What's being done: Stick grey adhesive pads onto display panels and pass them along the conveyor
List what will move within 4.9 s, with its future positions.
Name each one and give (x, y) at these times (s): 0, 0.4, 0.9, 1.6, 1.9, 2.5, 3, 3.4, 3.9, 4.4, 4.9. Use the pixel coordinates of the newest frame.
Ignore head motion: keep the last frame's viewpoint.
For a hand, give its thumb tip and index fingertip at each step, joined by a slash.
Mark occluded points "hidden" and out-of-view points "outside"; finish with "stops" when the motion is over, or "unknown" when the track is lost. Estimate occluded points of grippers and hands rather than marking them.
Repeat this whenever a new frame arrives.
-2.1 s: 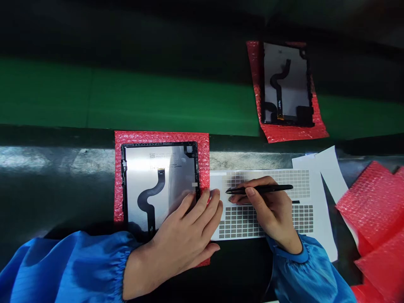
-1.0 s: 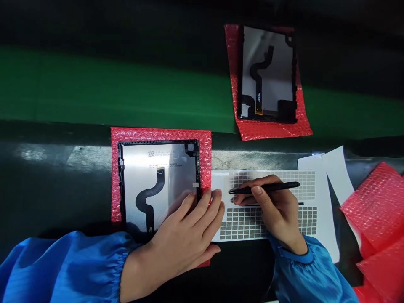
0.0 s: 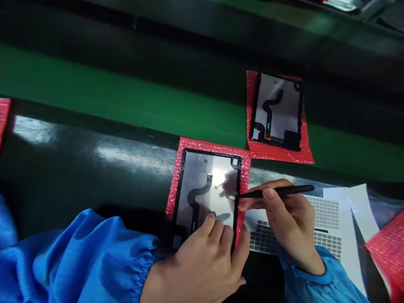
black tweezers: (276, 192) (212, 169) (211, 168) (213, 168) (251, 179) (281, 205) (271, 201) (271, 201) (308, 211) (363, 226) (307, 235)
display panel on red bubble wrap: (206, 202) (208, 201) (211, 199) (212, 202) (206, 207) (213, 219) (133, 76) (130, 79) (91, 75) stops
display panel on red bubble wrap: (277, 112) (277, 112) (277, 112) (277, 112) (277, 112) (277, 112) (277, 112) (277, 112) (204, 85) (216, 114) (198, 192)
small grey adhesive pad: (232, 197) (183, 180) (182, 179) (189, 179) (184, 177) (188, 175) hidden hidden hidden hidden hidden
left hand: (242, 273)/(244, 225) (207, 241)/(214, 201) (208, 224)/(214, 205) (202, 245)/(209, 209) (185, 194)/(177, 192) (188, 197)/(178, 191) (94, 24)/(96, 22) (125, 42)/(121, 38) (174, 62)/(169, 65) (185, 131)/(179, 100) (179, 212)/(181, 193)
right hand: (264, 188)/(259, 190) (200, 166)/(201, 170) (199, 164)/(200, 169) (200, 164)/(200, 168) (242, 174)/(239, 175) (279, 200)/(267, 196) (270, 197)/(259, 192) (270, 200)/(256, 193) unknown

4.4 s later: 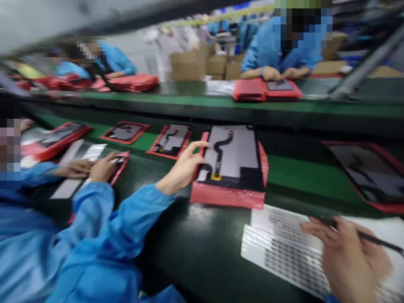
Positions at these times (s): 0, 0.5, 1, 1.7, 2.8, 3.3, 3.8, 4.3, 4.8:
black tweezers: (353, 231) (315, 246) (301, 261) (302, 256) (278, 211) (279, 209) (304, 223) (303, 228) (302, 226)
display panel on red bubble wrap: (231, 157) (226, 213) stops
small grey adhesive pad: hidden hidden hidden (267, 260) (250, 216) (249, 221) stops
left hand: (212, 157)/(210, 147) (204, 217)/(206, 204) (247, 288)/(260, 270) outside/(261, 264) (246, 243)/(251, 220) (248, 243)/(252, 217) (257, 244)/(257, 221) (267, 271)/(269, 242) (268, 274)/(269, 243)
right hand: (343, 223)/(339, 224) (306, 238)/(302, 243) (288, 254)/(284, 256) (292, 252)/(287, 255) (268, 208)/(268, 210) (271, 206)/(270, 209) (294, 220)/(291, 219) (290, 223)/(288, 224) (290, 222)/(288, 224)

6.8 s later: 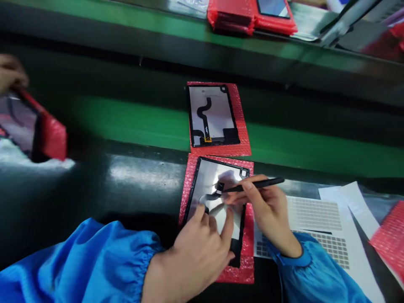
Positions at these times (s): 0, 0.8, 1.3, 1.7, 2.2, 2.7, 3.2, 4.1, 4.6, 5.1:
black tweezers: (254, 185) (239, 181) (241, 181) (244, 180) (313, 201) (297, 212) (292, 211) (295, 211) (298, 214) (298, 214)
display panel on red bubble wrap: (216, 210) (236, 214) (237, 215) (234, 214) (233, 212) (248, 218) (273, 118) (267, 134) stops
display panel on red bubble wrap: (213, 115) (213, 115) (213, 115) (213, 115) (213, 115) (213, 115) (213, 115) (138, 97) (176, 180) (192, 199)
small grey adhesive pad: (218, 193) (209, 189) (209, 190) (210, 189) (206, 187) hidden hidden hidden hidden hidden
left hand: (233, 252)/(231, 208) (228, 232)/(232, 209) (231, 249)/(234, 213) (232, 256)/(232, 213) (204, 195)/(196, 195) (210, 187)/(201, 183) (225, 97)/(219, 93) (123, 83)/(123, 87) (195, 227)/(178, 187) (194, 226)/(187, 202)
right hand: (245, 181)/(242, 185) (226, 178)/(225, 182) (228, 179)/(225, 182) (234, 176)/(230, 181) (302, 194)/(294, 194) (293, 206)/(283, 204) (291, 206)/(278, 206) (294, 207)/(279, 205) (296, 209)/(284, 207) (295, 208)/(285, 207)

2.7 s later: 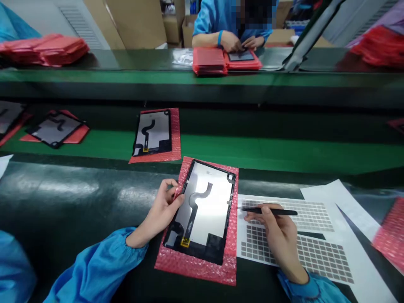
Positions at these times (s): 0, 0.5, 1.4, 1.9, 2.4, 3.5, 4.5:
black tweezers: (270, 211) (268, 212) (268, 210) (268, 212) (268, 212) (273, 248) (263, 219)
display panel on red bubble wrap: (202, 210) (209, 132) (137, 130) stops
display panel on red bubble wrap: (153, 133) (153, 133) (132, 127) (174, 210) (187, 216) (187, 209) (187, 209)
left hand: (183, 192)/(177, 189) (198, 118)/(195, 116) (117, 118)/(119, 121) (140, 209)/(133, 181) (169, 230)/(166, 209) outside/(241, 257) (238, 297)/(236, 257)
right hand: (263, 205)/(259, 206) (263, 206)/(257, 209) (262, 205)/(256, 207) (263, 206)/(258, 208) (263, 205)/(258, 208) (261, 245)/(258, 242) (255, 215)/(252, 218)

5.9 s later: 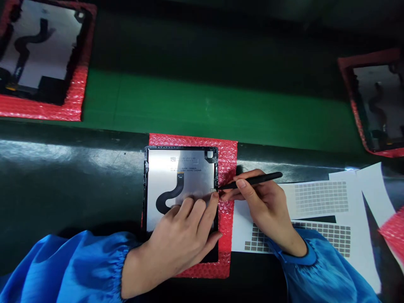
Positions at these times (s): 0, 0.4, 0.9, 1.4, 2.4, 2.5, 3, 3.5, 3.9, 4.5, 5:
black tweezers: (250, 181) (264, 184) (295, 203) (295, 203) (302, 197) (289, 193) (179, 165) (181, 165) (181, 165) (180, 166) (182, 162)
display panel on red bubble wrap: (181, 202) (181, 202) (181, 202) (181, 202) (181, 202) (181, 202) (187, 201) (187, 199) (189, 199) (192, 199) (195, 201)
small grey adhesive pad: hidden hidden hidden hidden (252, 203) (235, 200) (147, 182) (152, 179) (152, 180) (150, 179) (168, 177)
left hand: (215, 228)/(216, 193) (216, 226)/(215, 192) (244, 252)/(245, 209) (248, 258)/(249, 212) (252, 272)/(253, 222) (245, 281)/(241, 227) (195, 244)/(194, 192) (185, 221)/(193, 199) (190, 218)/(192, 199) (191, 217)/(191, 199) (186, 245)/(192, 197)
right hand: (237, 178)/(235, 180) (257, 179)/(251, 180) (281, 200)/(276, 197) (279, 199)/(275, 197) (292, 192)/(283, 193) (277, 189)/(267, 190) (163, 162)/(169, 168) (165, 161)/(173, 166) (165, 162)/(172, 166) (165, 163)/(169, 169) (164, 159)/(170, 163)

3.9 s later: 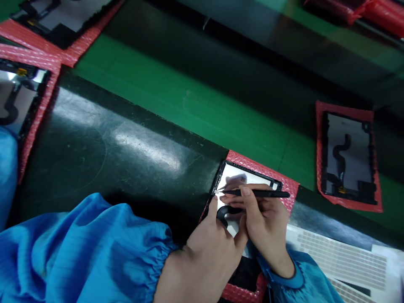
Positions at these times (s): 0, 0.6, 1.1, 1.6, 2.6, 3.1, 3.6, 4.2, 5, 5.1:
black tweezers: (254, 193) (253, 193) (257, 191) (379, 276) (336, 262) (337, 263) (350, 277) (363, 277) (353, 270) (350, 266)
display panel on red bubble wrap: (244, 224) (243, 223) (241, 226) (246, 246) (208, 148) (202, 101) stops
display panel on red bubble wrap: (349, 157) (349, 157) (349, 157) (349, 157) (349, 157) (349, 157) (248, 108) (218, 198) (213, 213) (214, 216)
left hand: (235, 241)/(236, 221) (237, 240)/(236, 222) (220, 264)/(237, 219) (211, 218)/(200, 206) (174, 112)/(161, 86) (222, 87)/(213, 84) (266, 103)/(255, 98) (242, 248)/(229, 183) (208, 242)/(200, 186) (207, 243)/(200, 189)
right hand: (241, 185)/(238, 188) (240, 185)/(235, 189) (243, 183)/(238, 185) (371, 263)/(351, 254) (337, 257)/(312, 244) (336, 257)/(311, 245) (352, 275)/(326, 257) (359, 272)/(336, 259) (343, 262)/(332, 244) (338, 259)/(330, 242)

